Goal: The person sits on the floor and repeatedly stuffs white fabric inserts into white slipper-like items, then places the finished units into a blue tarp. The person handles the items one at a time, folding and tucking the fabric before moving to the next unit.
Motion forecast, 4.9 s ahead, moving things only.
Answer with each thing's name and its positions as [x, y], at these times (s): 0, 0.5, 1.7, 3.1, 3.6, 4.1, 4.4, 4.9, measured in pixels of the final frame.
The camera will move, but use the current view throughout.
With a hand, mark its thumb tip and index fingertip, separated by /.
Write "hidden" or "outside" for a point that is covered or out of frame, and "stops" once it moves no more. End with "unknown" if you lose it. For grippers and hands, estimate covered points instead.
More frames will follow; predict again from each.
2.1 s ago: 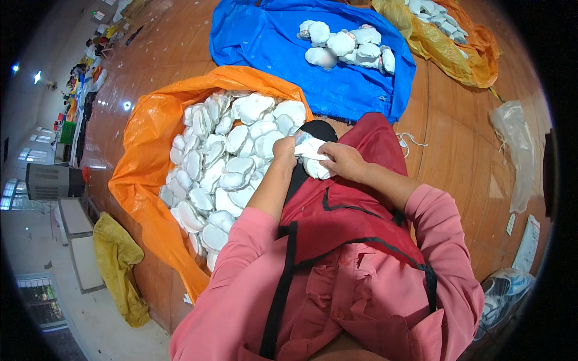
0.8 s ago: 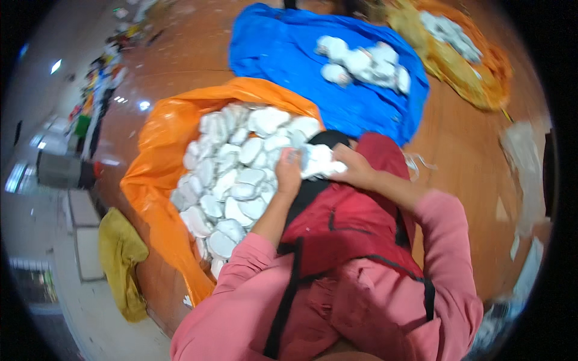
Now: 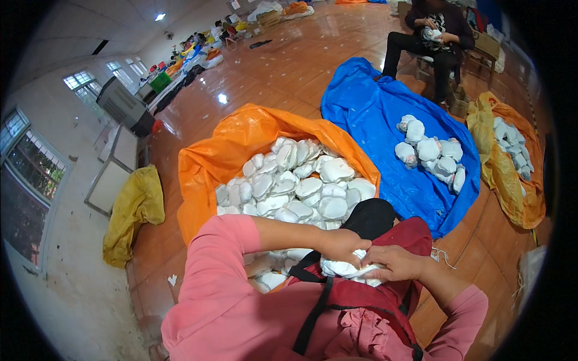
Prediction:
white plush doll skin with grey hair and a face: [350, 268] [358, 277] [358, 268] [362, 226] [355, 216] [359, 218] [367, 217] [376, 212]
left hand: [357, 267]/[361, 251] [355, 270]/[358, 257] [358, 253]/[358, 247] [366, 221]/[355, 215] [362, 203]/[360, 203] [364, 203]/[360, 203] [365, 202]/[365, 204] [361, 205]/[364, 205]
right hand: [368, 276]/[365, 268] [376, 264]/[377, 256] [370, 287]/[372, 265] [361, 236]/[368, 226] [365, 225]/[370, 218] [363, 229]/[373, 222] [375, 223]/[385, 222] [386, 218]/[387, 219]

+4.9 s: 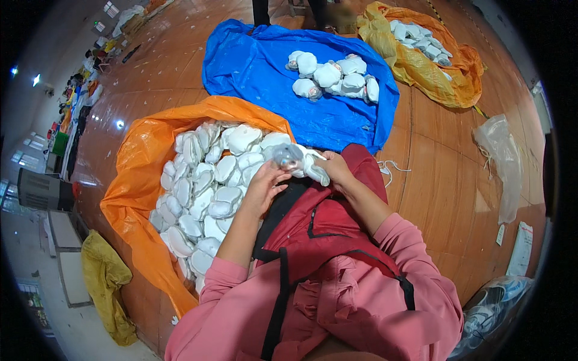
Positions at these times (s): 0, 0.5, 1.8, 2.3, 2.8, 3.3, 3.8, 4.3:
white plush doll skin with grey hair and a face: [299, 162] [283, 161] [291, 189] [296, 199] [291, 204] [297, 206] [300, 213] [306, 219]
left hand: [278, 164]/[283, 162] [283, 173]/[265, 164] [289, 188]/[281, 183] [294, 202]/[285, 191] [287, 205]/[274, 196] [297, 205]/[289, 195] [308, 218]/[300, 214] [294, 232]/[286, 216]
right hand: [312, 162]/[315, 162] [314, 163]/[302, 160] [302, 185]/[295, 173] [305, 187]/[299, 184] [306, 192]/[301, 190] [313, 200]/[305, 190] [317, 207]/[303, 200] [333, 220]/[317, 210]

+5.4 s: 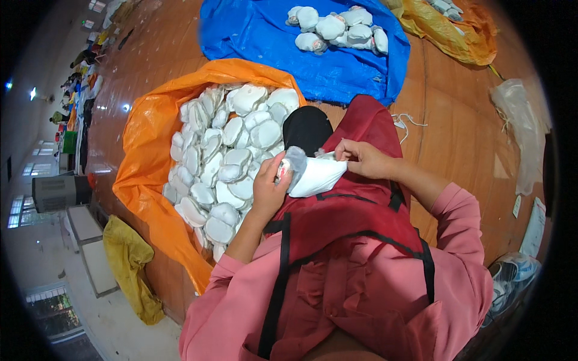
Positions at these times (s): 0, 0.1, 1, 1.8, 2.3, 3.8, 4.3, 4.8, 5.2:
white plush doll skin with grey hair and a face: [311, 173] [308, 167] [306, 152] [292, 159] [302, 146] [311, 145] [300, 138] [312, 84] [341, 72]
left hand: [288, 172]/[284, 153] [284, 166]/[280, 148] [281, 151]/[286, 145] [271, 137]/[273, 129] [280, 128]/[281, 124] [298, 141]/[298, 130] [298, 142]/[286, 128] [318, 71]/[304, 62] [338, 59]/[337, 63]
right hand: [344, 167]/[338, 158] [338, 163]/[334, 152] [326, 130]/[320, 126] [309, 155]/[301, 148] [322, 121]/[308, 131] [327, 170]/[315, 158] [320, 159]/[314, 140] [317, 70]/[324, 65] [355, 62]/[348, 70]

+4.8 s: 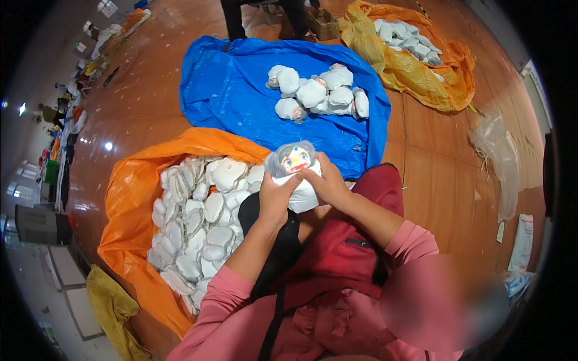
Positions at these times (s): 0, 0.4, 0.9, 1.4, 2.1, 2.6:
white plush doll skin with grey hair and a face: [295, 175] [326, 163] [313, 158] [332, 166] [306, 87] [306, 87]
large orange sack of white fabric pieces: [190, 219] [190, 219] [190, 219] [190, 219] [204, 219] [189, 232]
left hand: [303, 174]/[288, 158] [323, 150]/[322, 150] [320, 175]/[308, 183] [334, 226]/[321, 225] [227, 148]/[230, 157] [190, 173]/[195, 175]
right hand: [302, 171]/[308, 160] [340, 150]/[333, 158] [350, 171]/[339, 176] [353, 153]/[346, 164] [405, 239]/[403, 244] [392, 204]/[390, 211]

